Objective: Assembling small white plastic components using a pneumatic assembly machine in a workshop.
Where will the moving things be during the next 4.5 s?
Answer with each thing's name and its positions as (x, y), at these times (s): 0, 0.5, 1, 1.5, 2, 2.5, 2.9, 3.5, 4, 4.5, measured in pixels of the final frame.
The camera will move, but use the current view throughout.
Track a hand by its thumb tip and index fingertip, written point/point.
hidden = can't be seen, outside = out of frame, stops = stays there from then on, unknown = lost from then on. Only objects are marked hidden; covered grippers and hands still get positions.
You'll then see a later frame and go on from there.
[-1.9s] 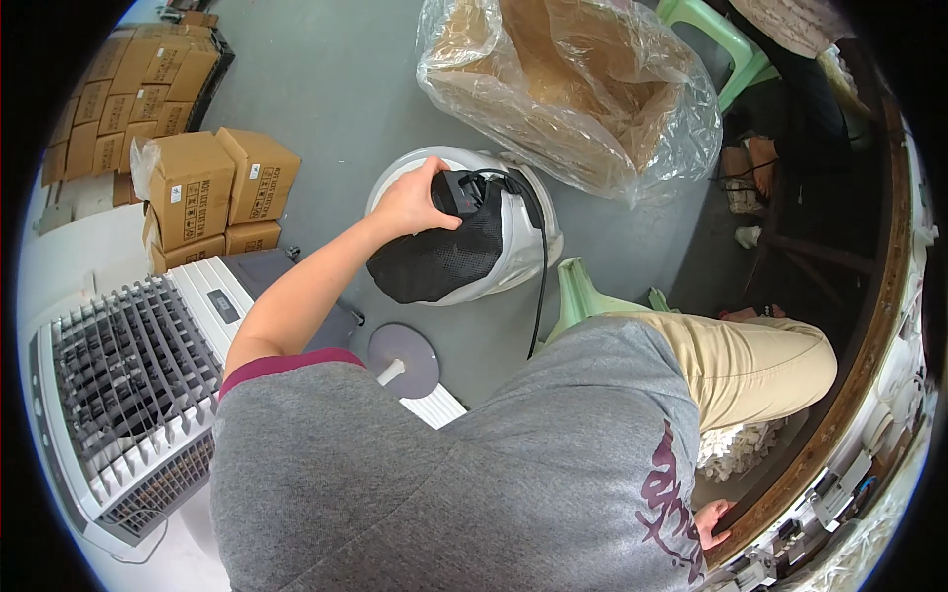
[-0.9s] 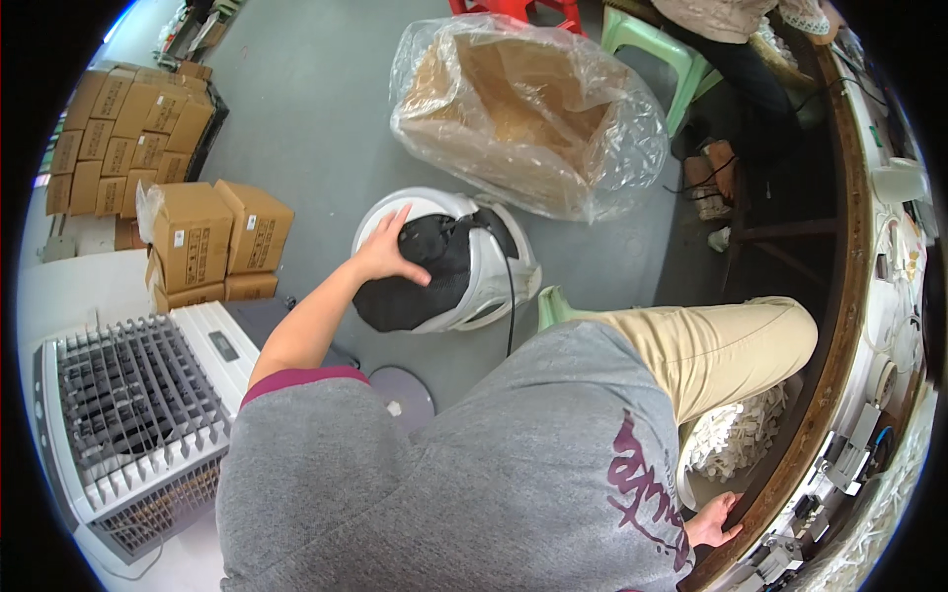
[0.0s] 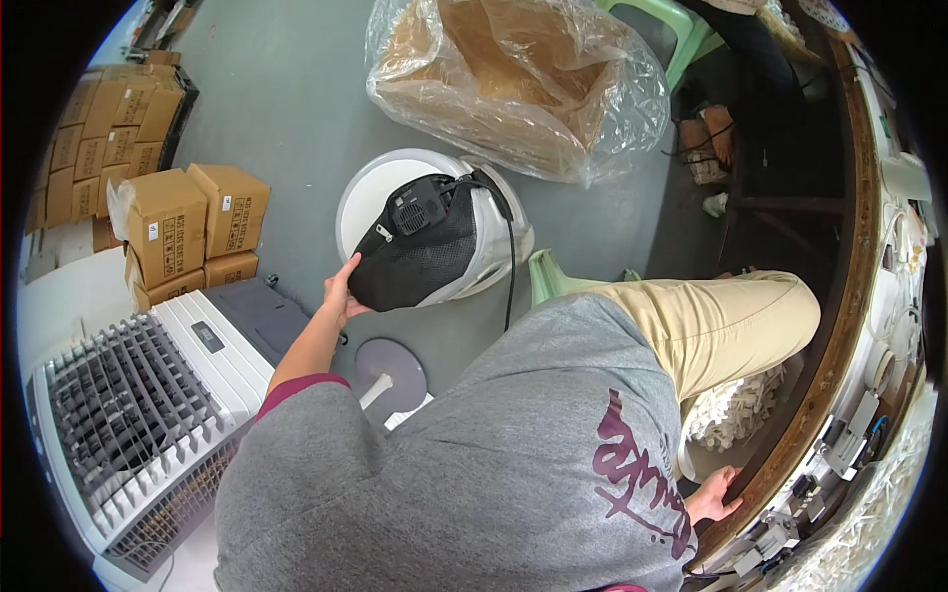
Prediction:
black mesh zipper bag: (418, 255) (442, 246) (433, 248) (439, 243) (433, 252) (432, 250) (426, 253) (431, 250) (427, 244) (434, 245)
left hand: (358, 253)/(361, 274) (377, 242)/(389, 262) (372, 242)/(385, 263) (409, 230)/(405, 212) (405, 234)/(396, 234) (398, 250)/(390, 250) (366, 276)/(361, 273) (382, 273)/(384, 271) (376, 260)/(377, 256) (374, 261)/(372, 262)
right hand: (742, 499)/(752, 479) (743, 499)/(752, 480) (739, 499)/(747, 480) (615, 257)/(616, 234) (469, 248)/(446, 221) (469, 251)/(428, 221) (489, 252)/(434, 220) (488, 279)/(445, 242) (467, 286)/(443, 267) (493, 285)/(477, 272)

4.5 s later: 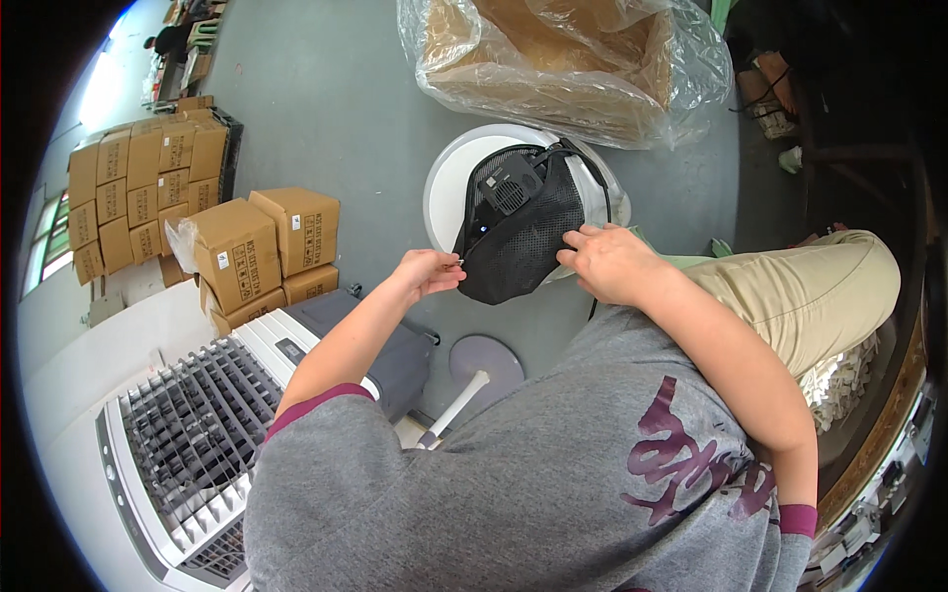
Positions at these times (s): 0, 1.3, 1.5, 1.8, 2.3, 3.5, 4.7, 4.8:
black mesh zipper bag: (518, 237) (558, 248) (558, 248) (558, 248) (558, 248) (558, 248) hidden hidden
left hand: (457, 261)/(454, 262) (711, 157)/(737, 113) (852, 277)/(885, 280) (733, 195)/(741, 177) (554, 239)/(564, 178) (797, 185)/(804, 175) unknown
right hand: (587, 273)/(568, 260) (760, 336)/(774, 303) (804, 416)/(815, 410) (775, 421)/(785, 417) (764, 413)/(780, 406) (762, 393)/(779, 390) unknown

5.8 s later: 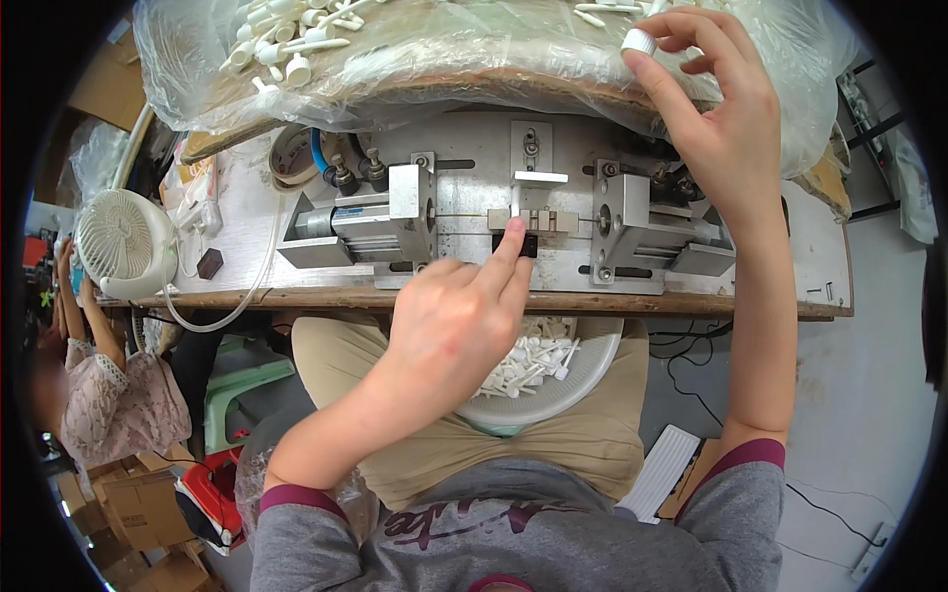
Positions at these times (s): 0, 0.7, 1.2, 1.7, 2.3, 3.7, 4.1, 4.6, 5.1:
white plastic cap with stem: (640, 43) (597, 213) (515, 208) (512, 251) hidden hidden hidden hidden hidden
white plastic cap with stem: hidden hidden hidden (518, 85) (517, 206) (517, 205) (516, 214) hidden hidden
white plastic cap with stem: hidden hidden hidden hidden hidden outside (624, 49) (535, 222) (519, 207)
left hand: (511, 297)/(515, 268) (528, 304)/(523, 267) outside (515, 162)/(549, 98) (507, 293)/(516, 266) (514, 297)/(519, 267) (524, 295)/(527, 253) (556, 19)/outside (588, 28)/(563, 6)
right hand: (647, 58)/(659, 39) (597, 273)/(604, 231) (539, 298)/(533, 275) (567, 193)/(583, 153) (621, 14)/(628, 10) outside (603, 105)/(603, 57) (542, 302)/(525, 266) (529, 292)/(524, 261)

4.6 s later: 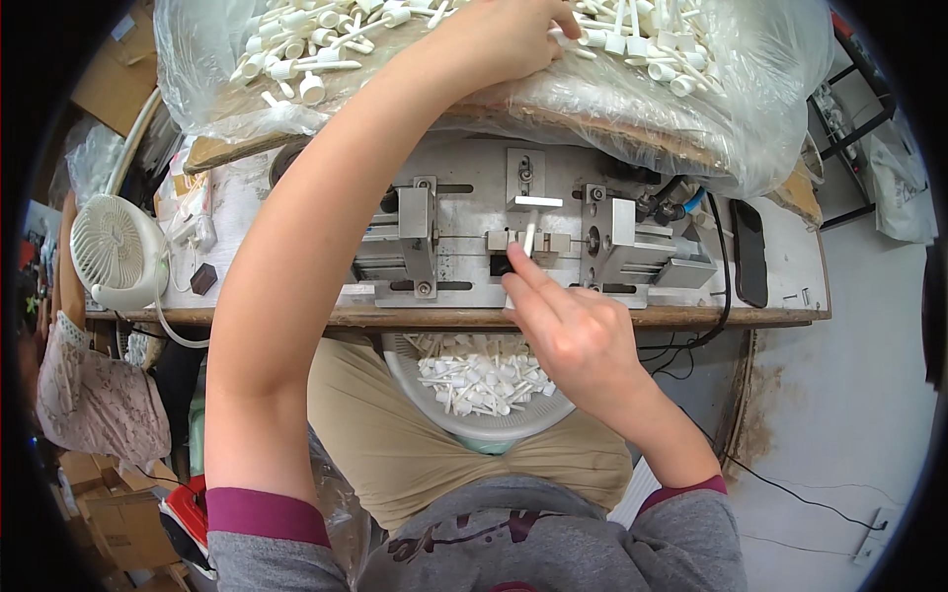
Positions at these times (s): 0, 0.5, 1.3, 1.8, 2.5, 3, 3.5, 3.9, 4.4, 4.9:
white plastic cap with stem: (529, 244) (514, 230) hidden hidden hidden hidden hidden hidden hidden hidden
white plastic cap with stem: hidden (566, 41) (518, 259) (515, 230) (513, 274) (512, 231) (492, 333) hidden hidden hidden
white plastic cap with stem: hidden hidden hidden (609, 7) (646, 248) (601, 239) (513, 234) (509, 245) hidden hidden
white plastic cap with stem: hidden hidden hidden hidden (555, 44) (555, 44) (554, 42) (532, 45) (519, 253) (508, 231)
left hand: (551, 52)/(556, 33) (587, 68)/(564, 44) (506, 332)/(519, 294) (507, 314)/(515, 289) (511, 325)/(520, 289) (512, 316)/(519, 284) (521, 30)/(524, 14) (530, 63)/(525, 41) (509, 334)/(520, 300) (501, 313)/(508, 285)
right hand: (536, 319)/(521, 285) (523, 309)/(519, 280) (626, 7)/outside (579, 19)/(581, 12) (609, 232)/(602, 182) (577, 290)/(601, 246) (521, 312)/(523, 298) (507, 314)/(520, 281) (528, 50)/(576, 55) (572, 153)/(582, 99)

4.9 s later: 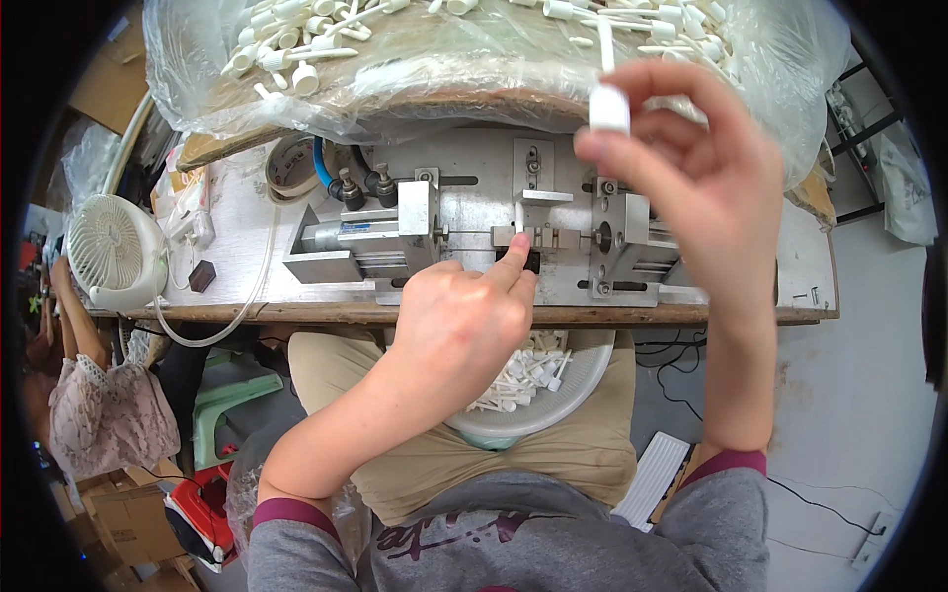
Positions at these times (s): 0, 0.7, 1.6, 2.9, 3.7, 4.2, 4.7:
white plastic cap with stem: (607, 86) (523, 224) hidden hidden hidden hidden hidden
white plastic cap with stem: hidden (495, 11) (521, 225) (525, 225) (525, 234) (523, 261) (523, 261)
white plastic cap with stem: hidden hidden hidden (695, 229) (649, 234) (587, 267) (520, 238)
left hand: (510, 310)/(518, 281) (502, 26)/(490, 4) (513, 309)/(521, 280) (510, 313)/(522, 281) (518, 317)/(528, 289) (556, 390)/(549, 348) outside
right hand: (590, 144)/(601, 87) (542, 312)/(542, 302) (568, 15)/(567, 7) (654, 238)/(663, 199) (616, 272)/(636, 216) (578, 315)/(589, 279) (530, 310)/(532, 296)

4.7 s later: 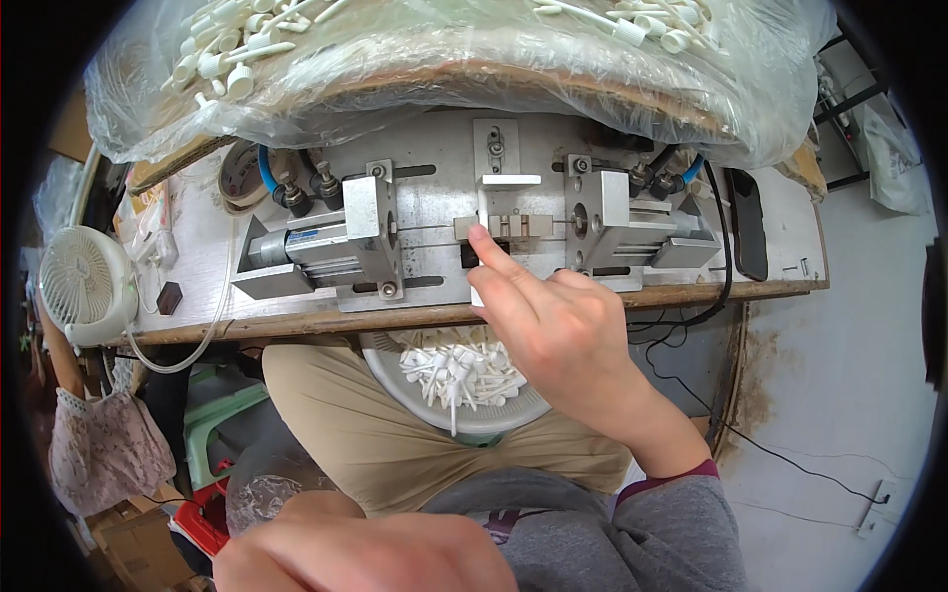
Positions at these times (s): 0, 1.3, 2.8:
white plastic cap with stem: (481, 229) (450, 350) hidden
right hand: (499, 306)/(499, 291) (471, 405)/(466, 391) unknown

